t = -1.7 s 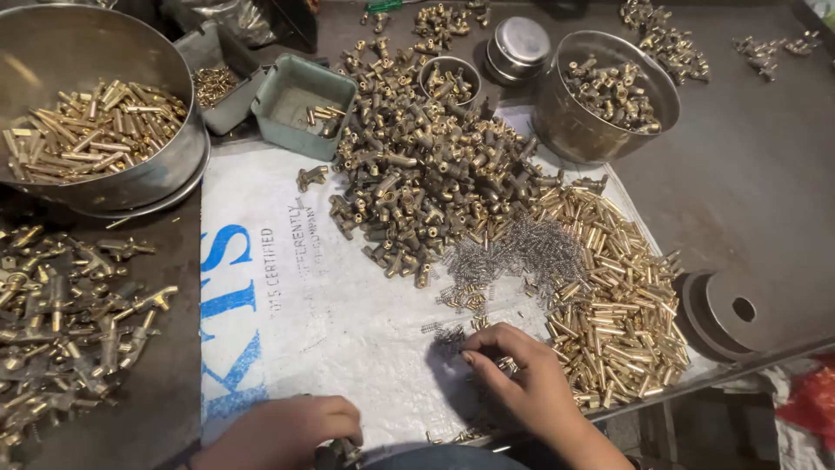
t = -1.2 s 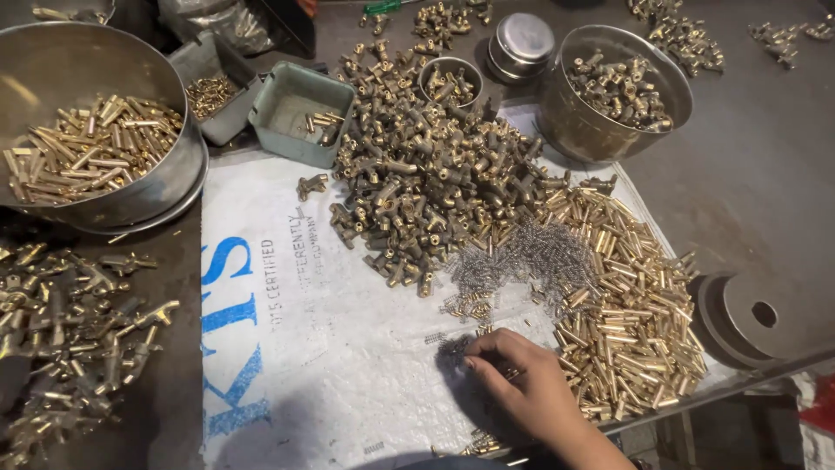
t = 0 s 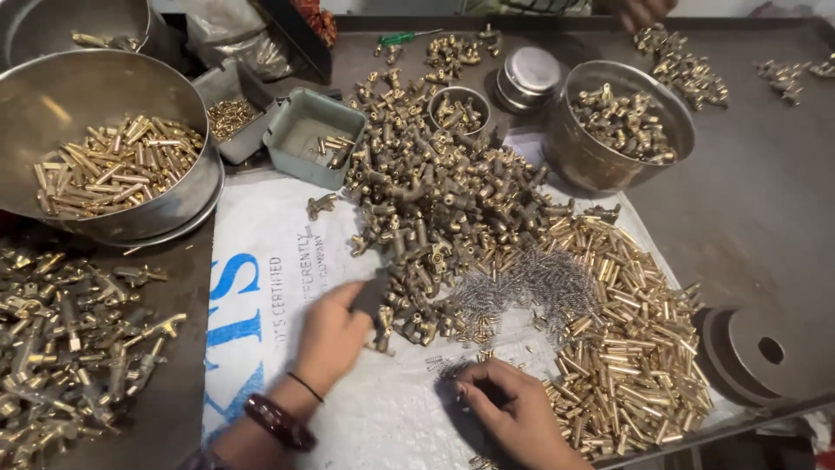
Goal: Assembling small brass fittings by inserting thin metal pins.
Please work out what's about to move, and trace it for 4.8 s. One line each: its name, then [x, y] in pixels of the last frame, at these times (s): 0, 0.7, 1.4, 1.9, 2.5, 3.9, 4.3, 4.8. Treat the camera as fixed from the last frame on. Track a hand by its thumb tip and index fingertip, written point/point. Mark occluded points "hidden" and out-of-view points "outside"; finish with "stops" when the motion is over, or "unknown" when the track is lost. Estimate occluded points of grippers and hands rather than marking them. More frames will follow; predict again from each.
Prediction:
brass fitting: hidden hidden [366, 353] [367, 350] [432, 337] [444, 335] [452, 365] [464, 393]
brass pin: hidden hidden hidden hidden hidden hidden [528, 346] [474, 377]
left hand: [365, 299]/[371, 267] [351, 300]/[360, 263] [346, 411]/[351, 339] [345, 390]/[360, 343] [419, 359]/[433, 335] [444, 362]/[447, 336] [454, 395]/[467, 372] [470, 421]/[487, 395]
right hand: [465, 392]/[466, 383] [461, 389]/[463, 380] [557, 337]/[553, 325] [528, 344]/[523, 328] [501, 340]/[505, 324] [519, 403]/[520, 378] [532, 360]/[533, 339] [487, 379]/[474, 369]

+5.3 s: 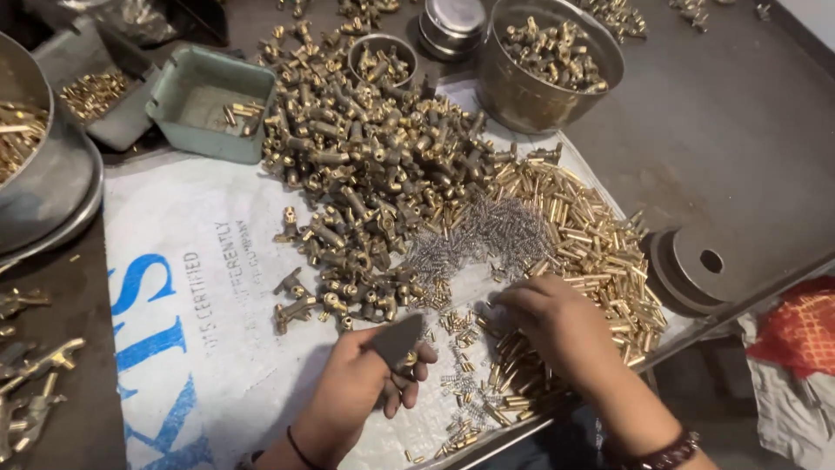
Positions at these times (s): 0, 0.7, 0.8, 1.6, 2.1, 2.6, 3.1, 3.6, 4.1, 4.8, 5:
brass fitting: hidden hidden hidden hidden hidden [396, 326] [378, 317] [404, 331] [410, 353] [399, 332] [396, 334]
small steel spring: hidden hidden hidden hidden hidden hidden hidden [436, 321] [417, 335] hidden hidden
left hand: [403, 329]/[427, 360] [397, 315]/[422, 361] [390, 309]/[418, 364] [404, 333]/[418, 354] [462, 392]/[461, 422] [407, 341]/[399, 308] [382, 341]/[393, 304] [413, 356]/[423, 321] [421, 372]/[432, 342] [410, 357]/[429, 328] [404, 366]/[425, 330]
right hand: [509, 314]/[502, 299] [498, 308]/[498, 295] [475, 317]/[469, 304] [423, 371]/[426, 355] [417, 285]/[420, 258] [415, 305]/[415, 290] [428, 339]/[433, 320] [449, 329]/[443, 308] [430, 347]/[432, 337] [537, 309]/[549, 297] [537, 303]/[552, 286]

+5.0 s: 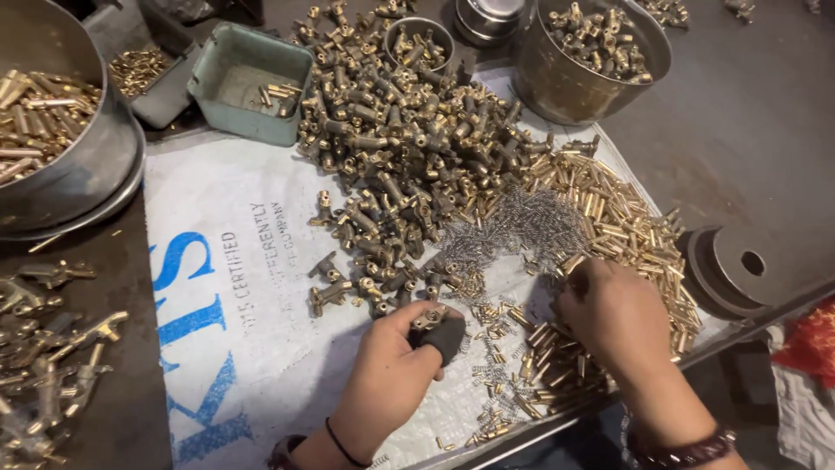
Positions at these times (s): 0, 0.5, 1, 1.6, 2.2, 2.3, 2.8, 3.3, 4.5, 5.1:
brass fitting: [427, 320] [452, 339] [440, 347] [426, 326] [455, 338] [464, 351] [449, 343] [432, 334] [436, 348] hidden
brass pin: [570, 265] [469, 322] hidden hidden hidden hidden hidden hidden hidden hidden
brass pin: hidden hidden hidden hidden [487, 313] [474, 335] hidden hidden hidden hidden
left hand: [434, 352]/[456, 318] [470, 359]/[476, 336] [440, 322]/[453, 350] [411, 294]/[446, 329] [454, 364]/[468, 339] [470, 373]/[474, 348] [475, 375]/[490, 359] [428, 304]/[454, 336] [425, 320]/[447, 334] [369, 266]/[397, 288]
right hand: [568, 296]/[584, 280] [489, 319]/[476, 305] [533, 300]/[529, 273] [495, 326]/[488, 311] [505, 331]/[498, 308] [498, 333]/[489, 316] [490, 357]/[484, 335] [476, 336]/[472, 322] [455, 349]/[456, 333] outside

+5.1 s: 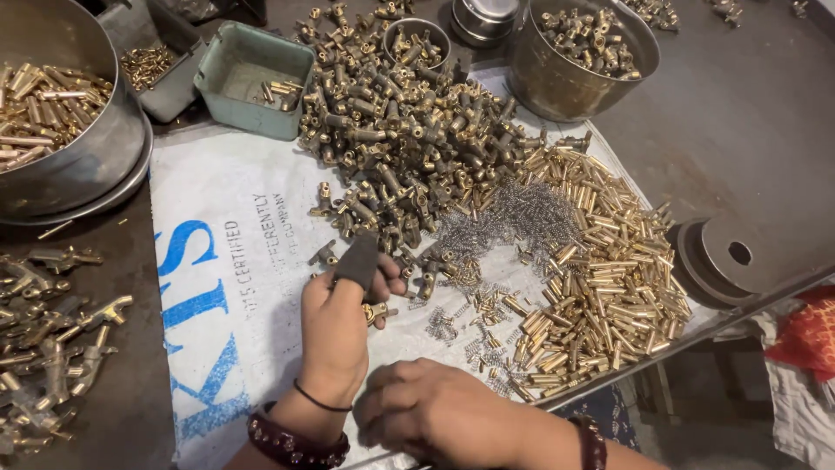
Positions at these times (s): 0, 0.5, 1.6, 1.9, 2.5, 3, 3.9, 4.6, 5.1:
brass fitting: hidden hidden [442, 286] [437, 307] [448, 336] [452, 340] hidden [417, 314] [421, 321]
left hand: [366, 251]/[393, 273] [386, 277]/[406, 271] [436, 314]/[435, 280] [440, 332]/[445, 296] [448, 357]/[463, 341] [460, 364]/[468, 347] [457, 327]/[476, 336] [412, 278]/[437, 312] [410, 293]/[429, 306]
right hand: [393, 452]/[375, 446] [471, 287]/[460, 265] [475, 291]/[471, 276] [462, 309]/[464, 298] [525, 312]/[527, 288] [508, 302]/[504, 284] [476, 336]/[475, 296] [490, 275]/[490, 267] [444, 319]/[443, 303]

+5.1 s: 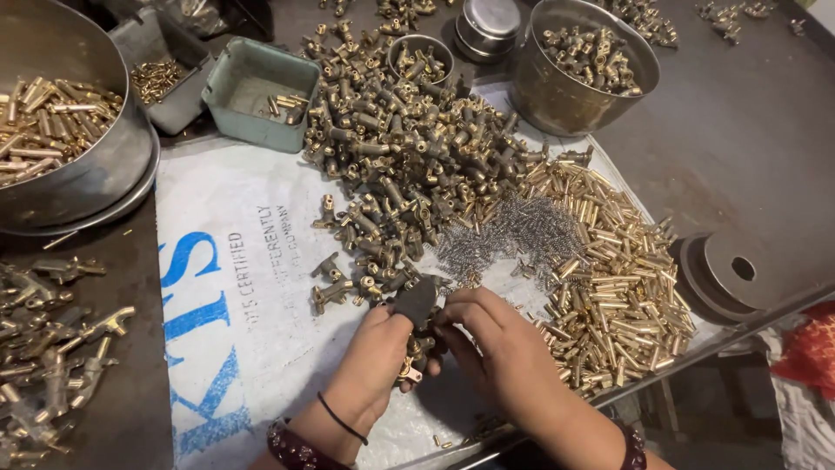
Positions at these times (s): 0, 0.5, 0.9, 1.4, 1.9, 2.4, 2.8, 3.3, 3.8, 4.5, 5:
brass fitting: hidden hidden hidden [389, 255] [447, 309] [431, 311] [447, 321] [456, 343] [455, 348] [410, 305] [419, 317]
brass pin: hidden hidden hidden hidden hidden hidden [568, 269] [473, 325] [467, 337] hidden hidden
left hand: [415, 306]/[433, 319] [417, 303]/[433, 306] [424, 296]/[437, 317] [391, 282]/[410, 261] [454, 333]/[454, 302] [454, 331]/[452, 317] [446, 343]/[465, 322] [465, 362]/[476, 342] [462, 374]/[476, 352] [391, 274]/[425, 304] [403, 291]/[435, 320]
right hand: [448, 333]/[448, 317] [439, 285]/[446, 273] [447, 283]/[452, 267] [472, 351]/[467, 336] [474, 317]/[472, 303] [549, 322]/[549, 302] [549, 318]/[557, 303] [489, 323]/[482, 307] [479, 331]/[478, 322] [466, 331]/[458, 316] [460, 341]/[458, 327]

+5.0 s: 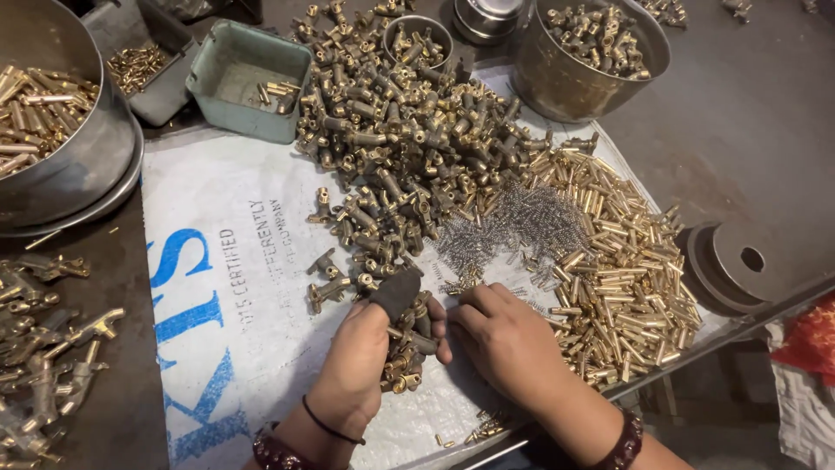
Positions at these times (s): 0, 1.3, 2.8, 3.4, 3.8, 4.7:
brass fitting: [417, 311] [428, 325] hidden hidden hidden hidden
brass fitting: hidden hidden hidden [450, 305] [437, 308] [404, 316]
brass pin: hidden hidden [523, 293] [460, 291] hidden hidden
left hand: [401, 284]/[435, 314] [414, 295]/[440, 296] outside [449, 332]/[472, 299] [469, 340]/[489, 342] [389, 270]/[420, 325]
right hand: [460, 334]/[458, 319] [448, 329]/[455, 311] [533, 320]/[528, 293] [472, 281]/[454, 257] [468, 318]/[451, 293] [463, 314]/[463, 302]

